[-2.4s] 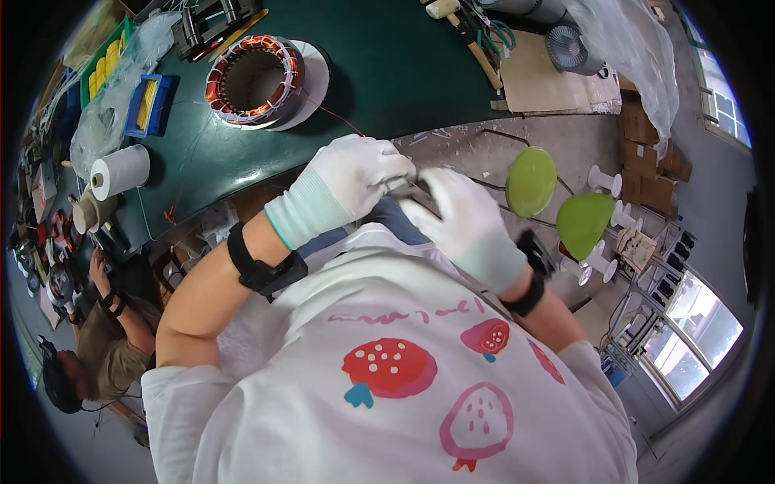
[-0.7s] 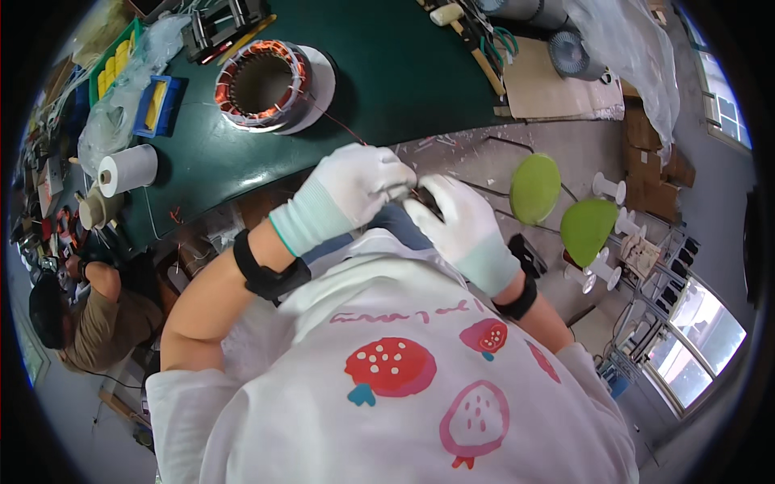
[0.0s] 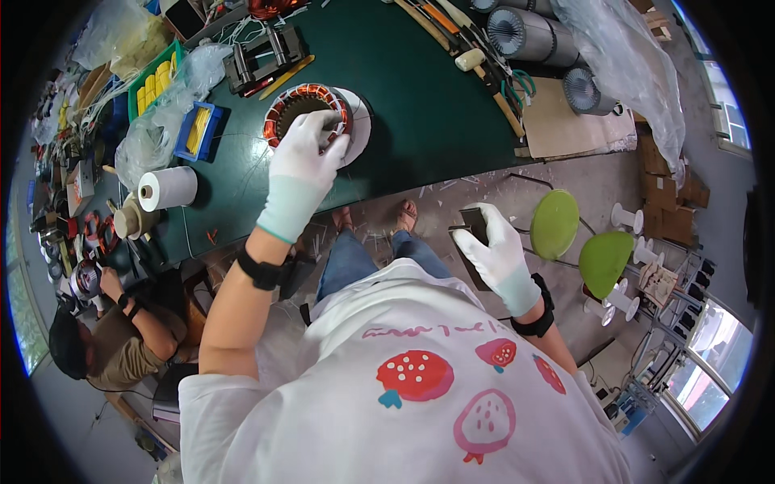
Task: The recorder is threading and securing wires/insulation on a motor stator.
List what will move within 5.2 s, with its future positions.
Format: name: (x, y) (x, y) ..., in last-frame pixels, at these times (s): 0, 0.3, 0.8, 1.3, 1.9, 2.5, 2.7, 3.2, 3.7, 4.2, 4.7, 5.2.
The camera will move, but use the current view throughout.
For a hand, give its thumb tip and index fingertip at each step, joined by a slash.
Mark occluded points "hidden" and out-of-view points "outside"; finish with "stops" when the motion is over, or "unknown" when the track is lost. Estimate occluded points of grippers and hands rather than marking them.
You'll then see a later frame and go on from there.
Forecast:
folded dark metal wire scraper: (476, 246) (449, 249) (438, 267) (411, 240) (408, 208) (434, 249) (443, 254) (418, 240) (447, 255) (418, 199) (447, 226) (436, 238)
copper stator lead wire with white sleeve: (333, 136) (353, 170) (350, 157) (355, 154) (354, 153) (355, 153) (352, 153) (355, 152) (356, 152) (358, 149) stops
left hand: (339, 138)/(335, 130) (351, 172)/(360, 166) (366, 199)/(381, 194) (376, 198)/(388, 194) (378, 199)/(389, 193) (383, 193)/(394, 188) (384, 197)/(394, 192) (386, 196)/(398, 191) (385, 194)/(396, 190) (388, 191)/(399, 189) (393, 194)/(396, 191) (396, 195)/(402, 191)
right hand: (458, 233)/(468, 215) (427, 231)/(434, 215) (407, 224)/(402, 230) (400, 205)/(391, 213) (402, 217)/(408, 211) (417, 207)/(408, 225) (424, 205)/(412, 229) (421, 192)/(397, 217) (425, 210)/(412, 222) (406, 207)/(414, 197) (420, 220)/(425, 215) (417, 206)/(414, 216)

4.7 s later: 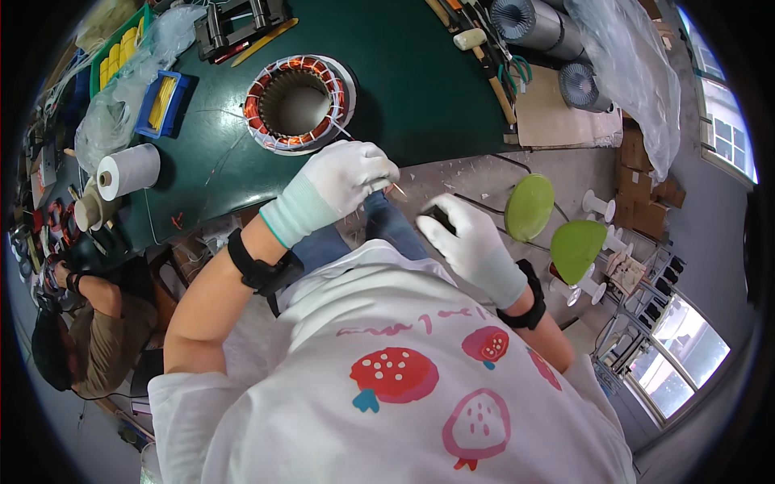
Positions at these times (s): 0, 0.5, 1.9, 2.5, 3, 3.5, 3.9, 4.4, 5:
folded dark metal wire scraper: (442, 221) (428, 232) (439, 215) (440, 228) (427, 240) (465, 258) (494, 250) (480, 246) (444, 230)
copper stator lead wire with white sleeve: (349, 136) (352, 134) (354, 136) (354, 136) (351, 133) (366, 158) stops
left hand: (383, 182)/(387, 179) (386, 182)/(393, 178) (387, 183)/(394, 179) (385, 182)/(394, 180) (383, 179)/(389, 177) (383, 133)/(393, 120) (384, 177)/(391, 161) (425, 198)/(430, 190) (400, 198)/(413, 185)
right hand: (413, 213)/(418, 207) (410, 198)/(404, 206) (416, 209)/(423, 197) (422, 211)/(426, 213) (430, 186)/(400, 206) (491, 212)/(455, 218) (499, 216)/(476, 212) (469, 228)/(459, 213) (435, 198)/(419, 203)

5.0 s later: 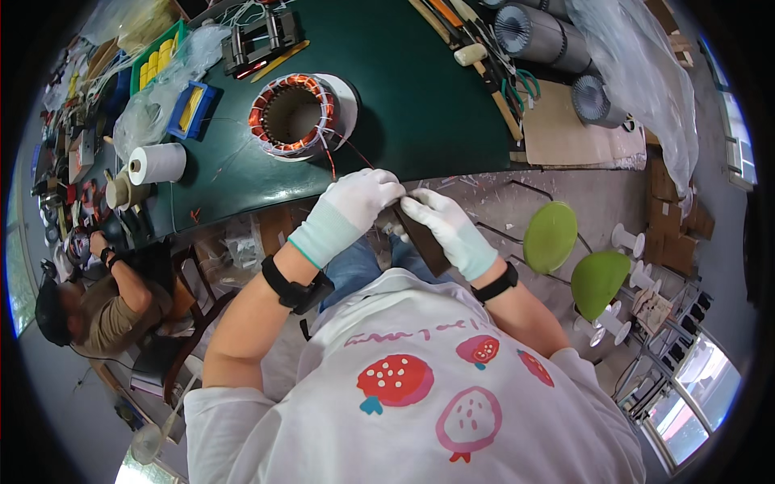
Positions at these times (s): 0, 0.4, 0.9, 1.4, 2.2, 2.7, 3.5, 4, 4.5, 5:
folded dark metal wire scraper: (423, 238) (433, 243) (451, 245) (441, 215) (459, 245) (443, 247) (447, 247) (438, 213) (435, 212) (449, 257)
left hand: (383, 206)/(396, 194) (392, 204)/(402, 195) (398, 203)/(405, 197) stops
right hand: (411, 205)/(400, 211) (425, 206)/(411, 215) (430, 209)/(419, 219) (427, 217)/(433, 213) (430, 204)/(425, 214) (437, 200)/(416, 222) (432, 200)/(415, 212) (426, 215)/(439, 208) (421, 212)/(425, 204) (441, 204)/(416, 224)

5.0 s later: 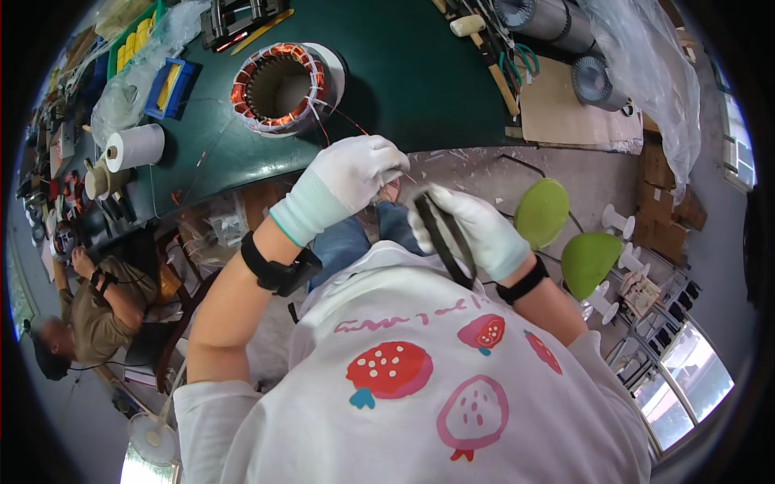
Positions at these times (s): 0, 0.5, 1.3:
folded dark metal wire scraper: (446, 240) (428, 226) (484, 259)
left hand: (392, 174)/(400, 168) (396, 173)/(403, 167) (376, 152)/(375, 112)
right hand: (438, 183)/(410, 203) (433, 177)/(402, 194) (503, 227)/(481, 234)

